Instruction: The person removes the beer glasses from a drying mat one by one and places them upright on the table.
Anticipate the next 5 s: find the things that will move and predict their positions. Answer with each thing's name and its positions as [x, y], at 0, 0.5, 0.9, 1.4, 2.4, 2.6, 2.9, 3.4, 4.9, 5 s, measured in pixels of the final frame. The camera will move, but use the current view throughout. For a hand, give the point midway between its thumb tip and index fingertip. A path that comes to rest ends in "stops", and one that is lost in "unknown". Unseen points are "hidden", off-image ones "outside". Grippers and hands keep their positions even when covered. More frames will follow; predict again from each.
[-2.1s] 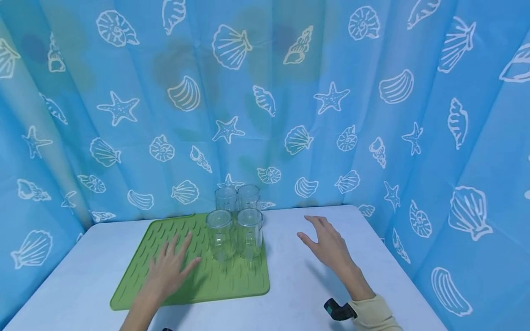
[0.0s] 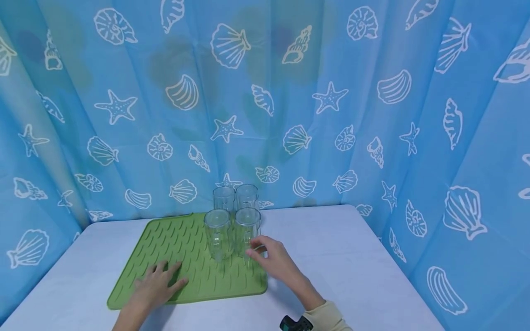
clear glass beer mug: [248, 233] [248, 232] [248, 233] [247, 232] [246, 233] [246, 232] [250, 229] [258, 218] [270, 212] [271, 209]
right hand: [252, 244] [251, 247] [251, 248] [252, 249] [252, 249] [252, 249] [256, 245] [265, 235] [274, 228] [275, 224]

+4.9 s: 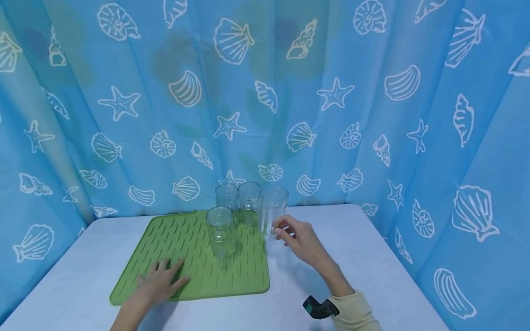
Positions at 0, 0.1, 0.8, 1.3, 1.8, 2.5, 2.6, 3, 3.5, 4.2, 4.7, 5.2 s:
clear glass beer mug: [272, 211] [273, 207] [277, 202] [279, 198] [278, 197] [276, 198] [275, 198] [272, 197] [266, 195] [260, 204] [256, 211] [258, 215]
left hand: [195, 263] [195, 263] [207, 233] [230, 202] [247, 199] [254, 199] [254, 199] [254, 199] [248, 197] [246, 195] [252, 199] [256, 203]
right hand: [277, 226] [278, 223] [283, 218] [285, 212] [287, 210] [285, 209] [284, 209] [284, 209] [290, 207] [297, 207] [283, 218] [272, 230]

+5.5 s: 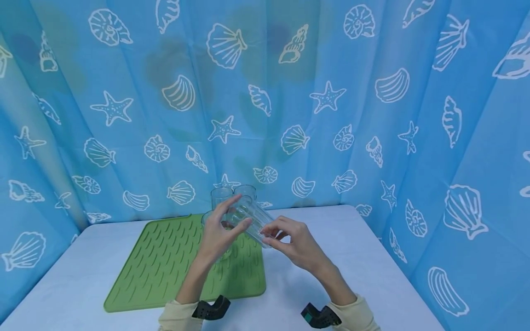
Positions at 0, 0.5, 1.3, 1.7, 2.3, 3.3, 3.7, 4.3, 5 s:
clear glass beer mug: [252, 219] [254, 222] [261, 218] [269, 216] [271, 212] [276, 217] [277, 220] [277, 218] [278, 209]
left hand: [251, 206] [254, 210] [230, 217] [213, 225] [194, 258] [192, 272] stops
right hand: [267, 235] [268, 239] [273, 238] [278, 234] [279, 231] [282, 230] [283, 231] [281, 229] [282, 220]

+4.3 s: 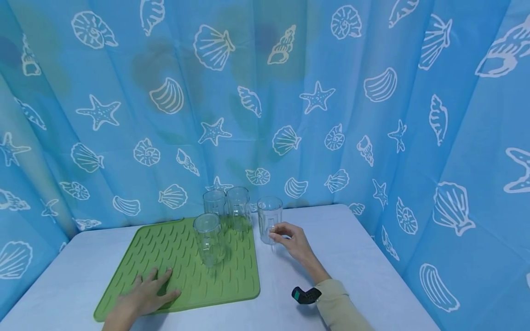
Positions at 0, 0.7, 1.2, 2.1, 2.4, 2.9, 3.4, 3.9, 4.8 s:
clear glass beer mug: [270, 220] [271, 210] stops
right hand: [274, 230] [275, 221] [277, 218] [276, 223] [270, 227] [262, 235] [253, 239] [241, 248] [225, 253]

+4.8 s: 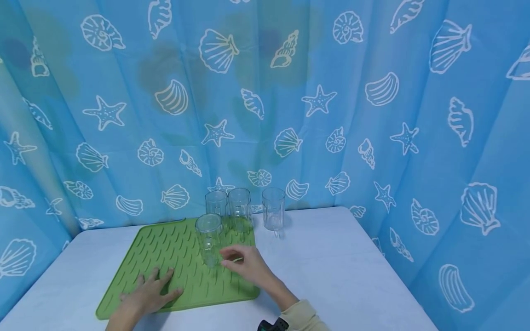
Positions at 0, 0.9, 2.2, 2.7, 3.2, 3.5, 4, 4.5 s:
clear glass beer mug: [211, 239] [211, 239] [211, 240] [219, 240] [231, 234] [238, 227] [244, 227] [247, 227]
right hand: [227, 253] [213, 254] [215, 256] [222, 254] [233, 249] [242, 244] [249, 242] [252, 242]

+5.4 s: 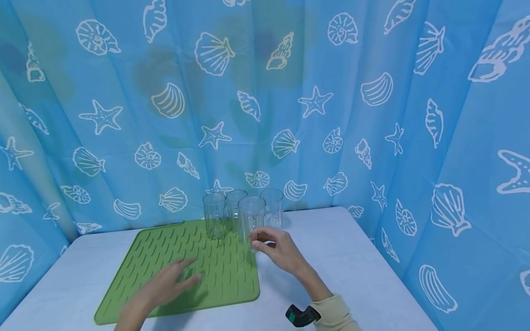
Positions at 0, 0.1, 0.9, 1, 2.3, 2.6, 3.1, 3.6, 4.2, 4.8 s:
clear glass beer mug: [252, 221] [252, 220] [253, 218] [253, 218] [252, 214] [254, 213] [254, 214] [251, 212] [243, 213] [237, 218]
left hand: [208, 262] [214, 254] [233, 222] [234, 220] [239, 216] [240, 217] [242, 219] [237, 215] [227, 210] [222, 208]
right hand: [256, 237] [256, 237] [255, 236] [255, 236] [263, 223] [265, 220] [266, 219] [266, 220] [257, 231] [260, 230]

